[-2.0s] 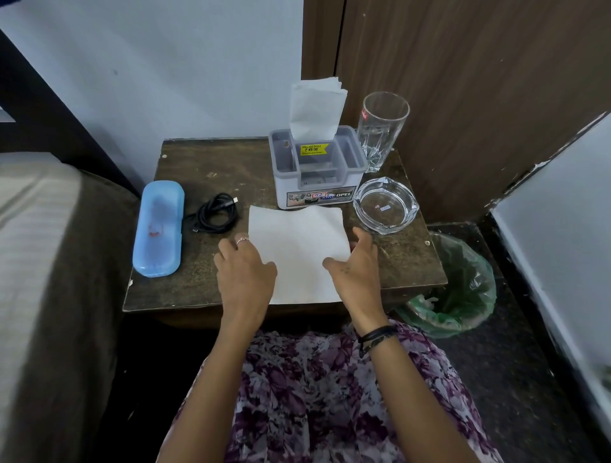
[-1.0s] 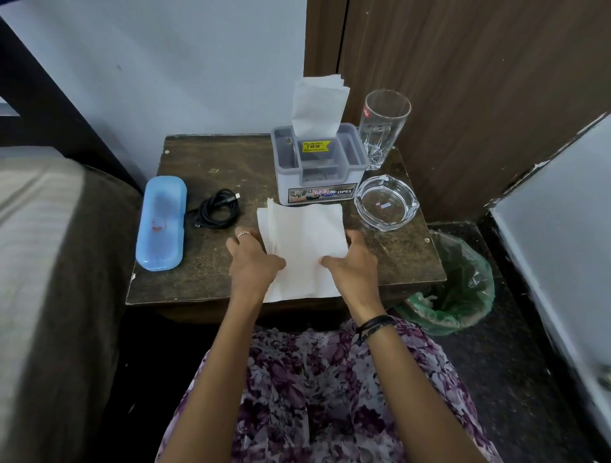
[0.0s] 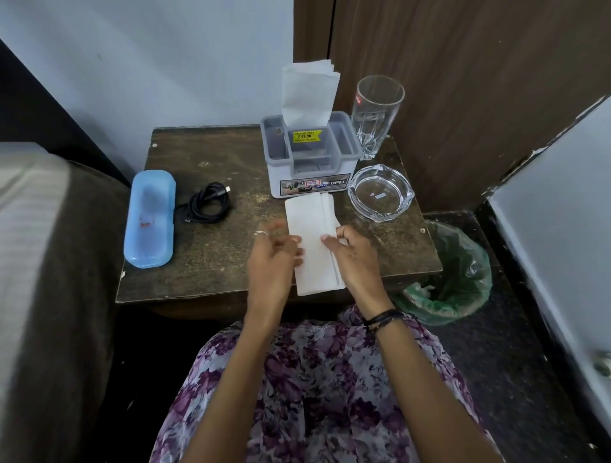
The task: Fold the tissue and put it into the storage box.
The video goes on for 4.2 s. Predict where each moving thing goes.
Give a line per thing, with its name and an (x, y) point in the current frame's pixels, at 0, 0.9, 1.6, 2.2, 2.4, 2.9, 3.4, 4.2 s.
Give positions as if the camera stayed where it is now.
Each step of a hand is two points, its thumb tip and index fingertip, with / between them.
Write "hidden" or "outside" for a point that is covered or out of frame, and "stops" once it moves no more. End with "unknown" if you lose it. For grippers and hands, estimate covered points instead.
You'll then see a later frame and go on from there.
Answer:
white tissue stack: (314, 242) (300, 212) (295, 194) (299, 194) (302, 195) (307, 193) (314, 195) (304, 218)
left hand: (293, 236)/(288, 218) (307, 218)/(298, 203) (305, 206)/(288, 189) (311, 210)/(294, 182) (315, 212)/(297, 181) (303, 217)/(307, 184) (302, 217)/(305, 187) (299, 223)/(297, 202)
right hand: (321, 232)/(326, 246) (307, 215)/(298, 198) (304, 207)/(330, 177) (308, 198)/(314, 193) (318, 197)/(320, 196) (322, 196)/(332, 185) (326, 203)/(333, 200) (294, 191)/(288, 211)

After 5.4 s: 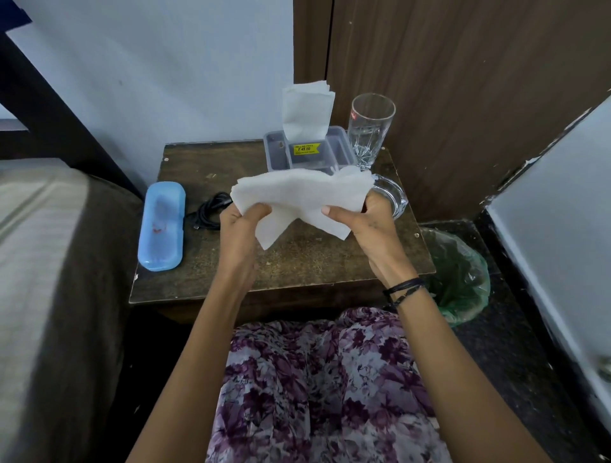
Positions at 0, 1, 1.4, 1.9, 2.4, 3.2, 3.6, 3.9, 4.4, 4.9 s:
white tissue stack: (302, 199) (301, 213) (302, 206) (300, 208) (302, 208) (303, 212) (307, 214) (305, 218) (313, 222) (318, 211)
left hand: (269, 206)/(272, 192) (276, 211)/(279, 207) (277, 212)/(274, 196) (280, 193)/(277, 138) (278, 182)/(283, 157) (265, 181)/(263, 170) (268, 174)/(260, 176) (278, 178)/(260, 176) (306, 179)/(294, 179) (327, 182)/(317, 176)
right hand: (322, 211)/(329, 187) (329, 196)/(332, 188) (330, 196)/(330, 186) (320, 185)/(330, 127) (329, 184)/(320, 151) (333, 182)/(334, 172) (339, 167)/(354, 155) (332, 192)/(309, 179) (317, 181)/(306, 176) (324, 175)/(312, 180)

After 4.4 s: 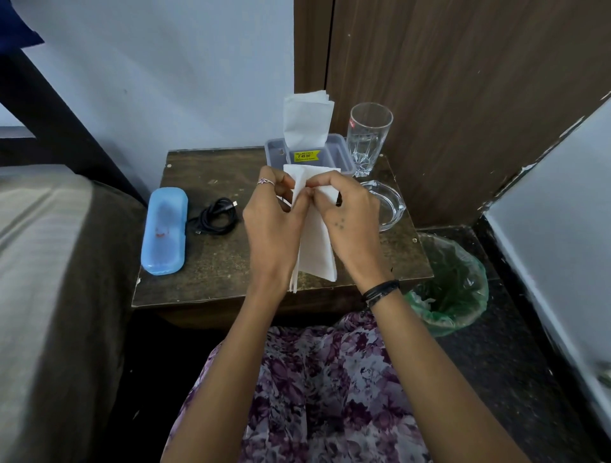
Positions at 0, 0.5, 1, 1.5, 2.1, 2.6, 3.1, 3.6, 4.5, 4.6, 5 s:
white tissue stack: (313, 227) (318, 216) (321, 213) (314, 209) (320, 176) (318, 112) (317, 109) (315, 115) (316, 141) stops
left hand: (306, 185)/(294, 186) (327, 188)/(317, 182) (303, 193)/(295, 183) (313, 196)/(314, 181) (311, 193)/(304, 176) (294, 147)/(311, 130) (296, 158)/(307, 123) (297, 164)/(307, 133) (292, 164)/(292, 139) (290, 165)/(293, 148) (299, 165)/(293, 170)
right hand: (317, 187)/(306, 182) (323, 181)/(312, 186) (340, 171)/(331, 175) (317, 182)/(326, 169) (330, 198)/(328, 180) (320, 153)/(324, 122) (324, 146)/(327, 123) (321, 155)/(324, 138) (320, 153)/(323, 132) (320, 153)/(323, 134) (319, 154)/(317, 152)

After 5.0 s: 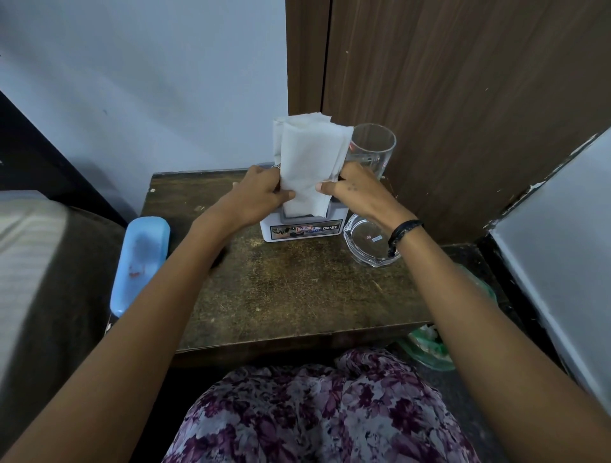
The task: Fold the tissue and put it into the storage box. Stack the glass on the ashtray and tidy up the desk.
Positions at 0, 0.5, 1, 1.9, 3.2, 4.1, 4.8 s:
white tissue stack: (311, 169) (308, 165) (311, 170) (306, 175) (310, 190) (282, 184) (282, 184)
blue plastic case: (139, 265) (139, 265) (139, 265) (139, 265) (139, 265) (139, 265) (148, 235)
left hand: (292, 193)/(285, 199) (286, 182)/(274, 195) (289, 194)/(275, 199) (290, 197)/(282, 180) (293, 195)/(285, 192) (188, 262)/(189, 248) (166, 239)/(140, 217)
right hand: (315, 182)/(312, 178) (319, 184)/(335, 191) (317, 194)/(325, 180) (311, 201)/(317, 179) (306, 195)/(310, 174) (201, 246)/(199, 243) (159, 228)/(163, 223)

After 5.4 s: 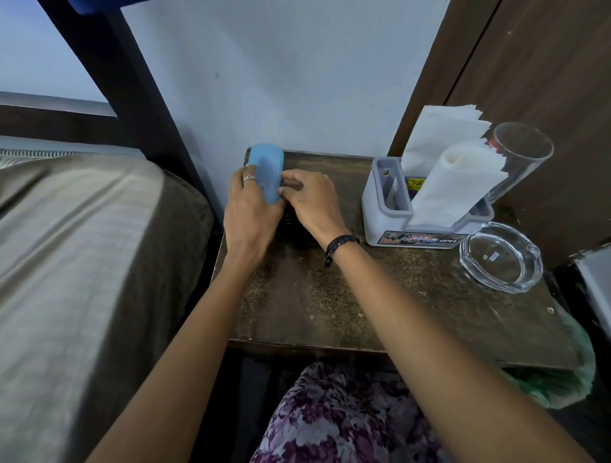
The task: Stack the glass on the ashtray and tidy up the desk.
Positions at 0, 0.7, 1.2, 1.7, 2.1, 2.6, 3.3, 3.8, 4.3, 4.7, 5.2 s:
coiled black cable: (289, 218) (309, 196) (310, 187) stops
grey plastic storage box: (424, 214) (424, 214) (424, 214) (423, 217) (398, 196) (388, 179) stops
clear glass ashtray: (500, 257) (500, 257) (500, 257) (500, 257) (500, 257) (500, 257) (494, 253) (457, 242) (444, 238) stops
left hand: (280, 189)/(252, 164) (307, 224)/(308, 203) (319, 216)/(318, 186) (407, 237)/(383, 180) (387, 209)/(359, 160) (376, 185)/(352, 146) (500, 288)/(477, 217) (479, 280)/(446, 209) (500, 247)/(458, 189) (504, 176)/(482, 142) (519, 178)/(509, 139)
right hand: (278, 187)/(278, 174) (324, 205)/(320, 178) (327, 211)/(323, 181) (458, 225)/(483, 202) (421, 202)/(437, 190) (412, 181)/(434, 170) (500, 248)/(537, 224) (478, 244)/(505, 209) (482, 222)/(504, 194) (497, 183)/(517, 150) (505, 182)/(532, 146)

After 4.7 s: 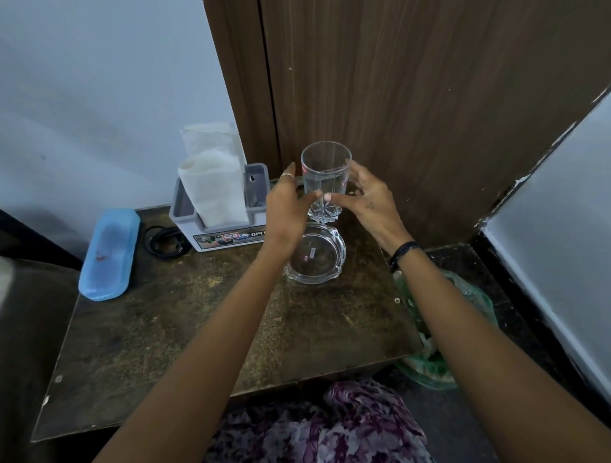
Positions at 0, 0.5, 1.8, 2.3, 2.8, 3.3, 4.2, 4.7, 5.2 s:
clear glass ashtray: (314, 253) (314, 253) (314, 253) (314, 253) (314, 253) (312, 254) (322, 218) (320, 213) (320, 212)
tall drinking glass: (326, 181) (325, 181) (307, 225) (311, 227) (313, 227) (314, 228) (321, 189) (319, 185) (319, 183)
left hand: (323, 191)/(302, 163) (324, 193)/(310, 159) (309, 232)/(289, 194) (310, 242)/(287, 203) (299, 244)/(291, 211) (291, 277)/(285, 240) (311, 236)/(293, 208) (309, 229)/(296, 208) (309, 228)/(296, 212)
right hand: (321, 198)/(336, 163) (317, 198)/(340, 158) (303, 240)/(322, 198) (298, 244)/(331, 206) (302, 255)/(331, 209) (294, 285)/(331, 230) (321, 243)/(335, 189) (322, 237)/(332, 183) (322, 235)/(331, 182)

